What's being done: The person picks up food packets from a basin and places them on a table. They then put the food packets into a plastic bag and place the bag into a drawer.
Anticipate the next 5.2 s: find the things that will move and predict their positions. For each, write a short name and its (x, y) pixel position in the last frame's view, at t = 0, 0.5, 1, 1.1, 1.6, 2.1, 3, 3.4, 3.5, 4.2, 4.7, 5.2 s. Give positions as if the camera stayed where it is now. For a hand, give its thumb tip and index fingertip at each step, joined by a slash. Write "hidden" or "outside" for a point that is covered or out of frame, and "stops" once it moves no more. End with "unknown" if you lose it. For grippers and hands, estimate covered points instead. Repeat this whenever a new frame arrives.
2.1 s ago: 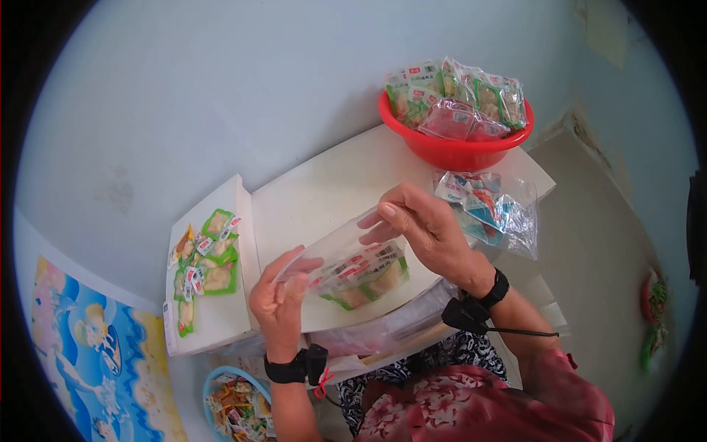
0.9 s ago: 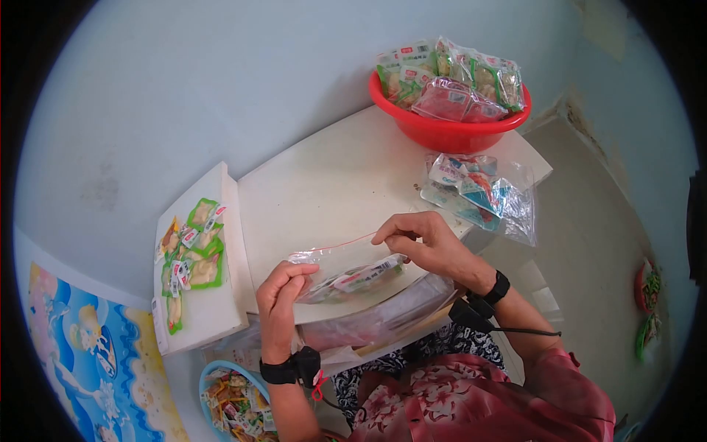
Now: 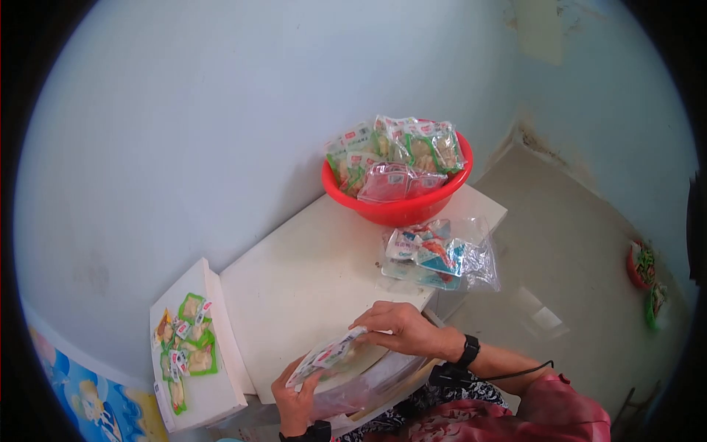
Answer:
clear zip bag filled with green food packets: (328, 358) (344, 295) (314, 144) (320, 140) (346, 157) (353, 165) (346, 164) stops
left hand: (318, 373)/(309, 359) (302, 301)/(307, 299) (277, 130)/(287, 135) (285, 124)/(294, 127) (320, 135)/(325, 145) (334, 156)/(331, 161) (317, 186)/(317, 179) (314, 359)/(317, 344) (310, 387)/(314, 374) outside (297, 435)/(293, 428) (344, 416)/(337, 408)
right hand: (366, 340)/(355, 328) (384, 279)/(394, 274) (352, 141)/(366, 147) (353, 138)/(365, 144) (363, 160)/(374, 166) (372, 157)/(383, 160) (372, 159)/(371, 146) (382, 324)/(377, 320) (381, 330)/(375, 326) (343, 366)/(336, 361) (371, 391)/(361, 386) (362, 404)/(364, 399)

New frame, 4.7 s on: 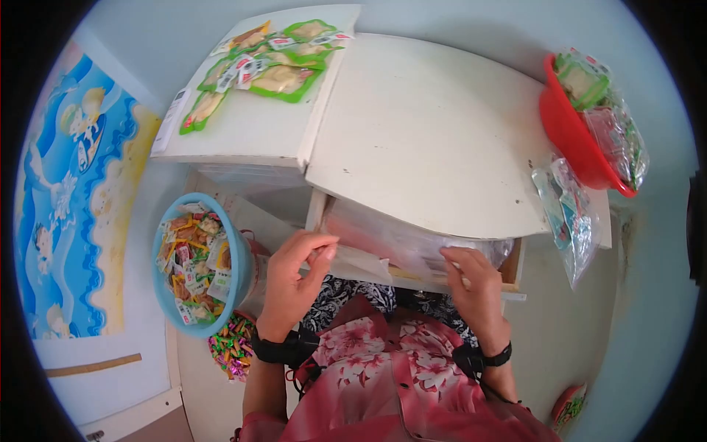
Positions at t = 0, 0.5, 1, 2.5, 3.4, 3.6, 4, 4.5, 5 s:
clear zip bag with red seal line: hidden hidden hidden hidden hidden hidden hidden (509, 250) (465, 175)
left hand: (329, 251)/(331, 239) (389, 266)/(387, 251) (372, 260)/(374, 247) (363, 268)/(368, 261) (361, 268)/(369, 261) (362, 270)/(370, 263) (364, 270)/(371, 261) (402, 279)/(407, 244) (447, 211)/(428, 161)
right hand: (449, 266)/(449, 252) (411, 268)/(415, 263) (454, 269)/(452, 257) (441, 221)/(442, 199) (429, 215)/(428, 195) (432, 217)/(432, 199) (432, 264)/(432, 261) (534, 306)/(529, 305) (487, 261)/(490, 233)

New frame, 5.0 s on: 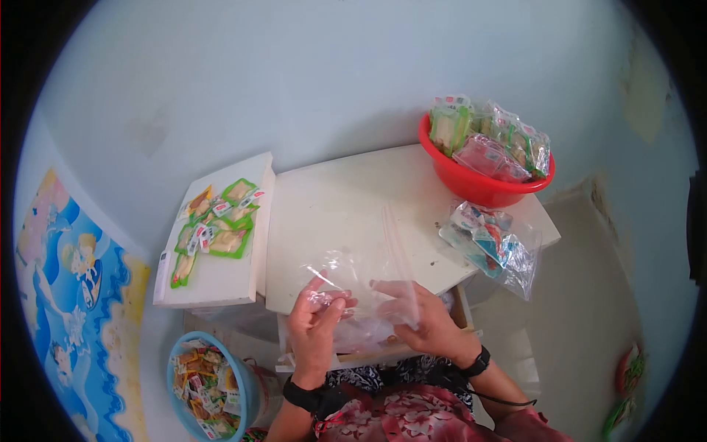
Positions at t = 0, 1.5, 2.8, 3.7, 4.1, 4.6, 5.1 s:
clear zip bag with red seal line: (359, 271) (356, 253) (356, 253) (356, 253) (359, 255) (364, 258) (376, 264)
green food packet: (224, 241) (224, 241) (230, 224) (490, 297) (478, 302) (475, 301) (442, 290)
left hand: (342, 303)/(324, 273) (353, 276)/(355, 254) (205, 241)/(209, 244) (410, 277)/(399, 271) (407, 277)/(398, 278) (403, 280)/(399, 282) (397, 290)/(396, 293)
right hand: (393, 324)/(381, 305) (403, 299)/(404, 297) (390, 323)/(387, 315) (494, 303)/(490, 291) (477, 309)/(476, 305) (473, 309)/(472, 305) (435, 303)/(444, 296)

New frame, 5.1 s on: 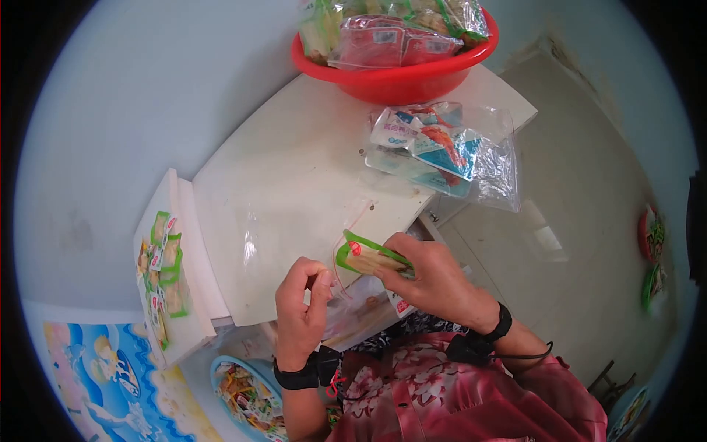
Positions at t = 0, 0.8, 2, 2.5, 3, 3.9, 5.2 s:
clear zip bag with red seal line: (298, 245) (291, 252) (282, 245) (288, 246) (285, 249) (285, 249) (302, 251)
green food packet: (376, 263) (304, 250) (275, 234) stops
green food packet: (173, 298) (173, 298) (173, 298) (173, 298) (169, 296) (163, 335) (372, 250)
left hand: (327, 275)/(328, 278) (341, 291)/(335, 290) (332, 297)/(322, 286) (276, 305)/(264, 292) (187, 310)/(171, 305) (146, 374)/(145, 366) (351, 279)/(348, 281)
right hand: (380, 275)/(391, 258) (341, 276)/(328, 239) (308, 250)/(295, 233) (349, 241)/(323, 234) (391, 238)/(379, 241) (394, 255)/(382, 238) (396, 244)/(395, 239)

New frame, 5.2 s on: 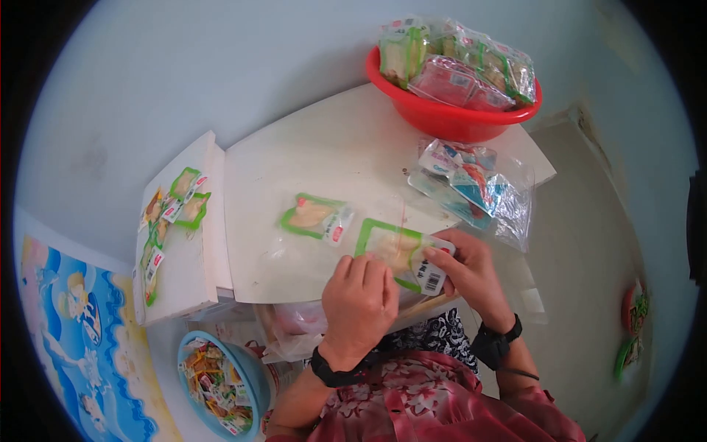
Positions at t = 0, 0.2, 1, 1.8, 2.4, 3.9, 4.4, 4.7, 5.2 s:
clear zip bag with red seal line: (337, 241) (337, 246) (315, 249) (324, 250) (324, 250) (327, 250) (329, 244) stops
green food packet: (402, 255) (344, 260) (296, 263) stops
green food packet: (191, 210) (191, 210) (191, 210) (191, 209) (324, 325) (332, 239) (318, 234) (313, 232) (314, 228)
left hand: (384, 273)/(384, 273) (387, 281)/(386, 280) (336, 290)/(325, 282) (193, 217)/(187, 221) (281, 330)/(288, 326) (371, 291)/(370, 290) (353, 287)/(348, 287) (367, 288)/(366, 284) (367, 291)/(365, 289)
right hand: (430, 251)/(427, 249) (379, 250)/(374, 250) (343, 267)/(346, 264) (423, 257)/(417, 255) (384, 299)/(362, 290) (351, 248)/(351, 224) (358, 264)/(360, 242) (347, 251)/(353, 240) (346, 241)/(365, 246)

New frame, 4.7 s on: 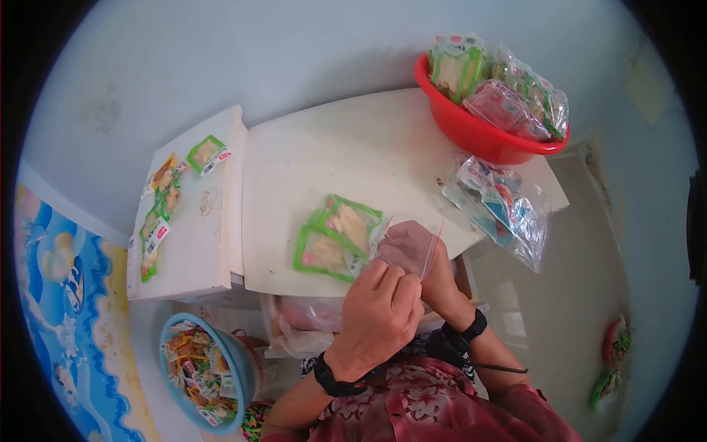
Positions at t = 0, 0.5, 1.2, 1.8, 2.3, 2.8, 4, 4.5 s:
green food packet: (150, 259) (150, 259) (150, 259) (152, 252) (162, 272) (418, 328) (394, 264) (366, 272)
left hand: (410, 289)/(414, 286) (406, 293)/(408, 290) (282, 249)/(277, 240) (160, 261)/(140, 248) (156, 299)/(149, 284) (368, 322)/(386, 318) (406, 278)/(412, 272) (417, 285)/(424, 277)
right hand: (387, 251)/(392, 241) (384, 240)/(400, 248) (423, 264)/(417, 256) (454, 269)/(449, 262) (459, 272)/(456, 265) (439, 311)/(421, 302) (417, 259)/(411, 254) (403, 261)/(393, 250)

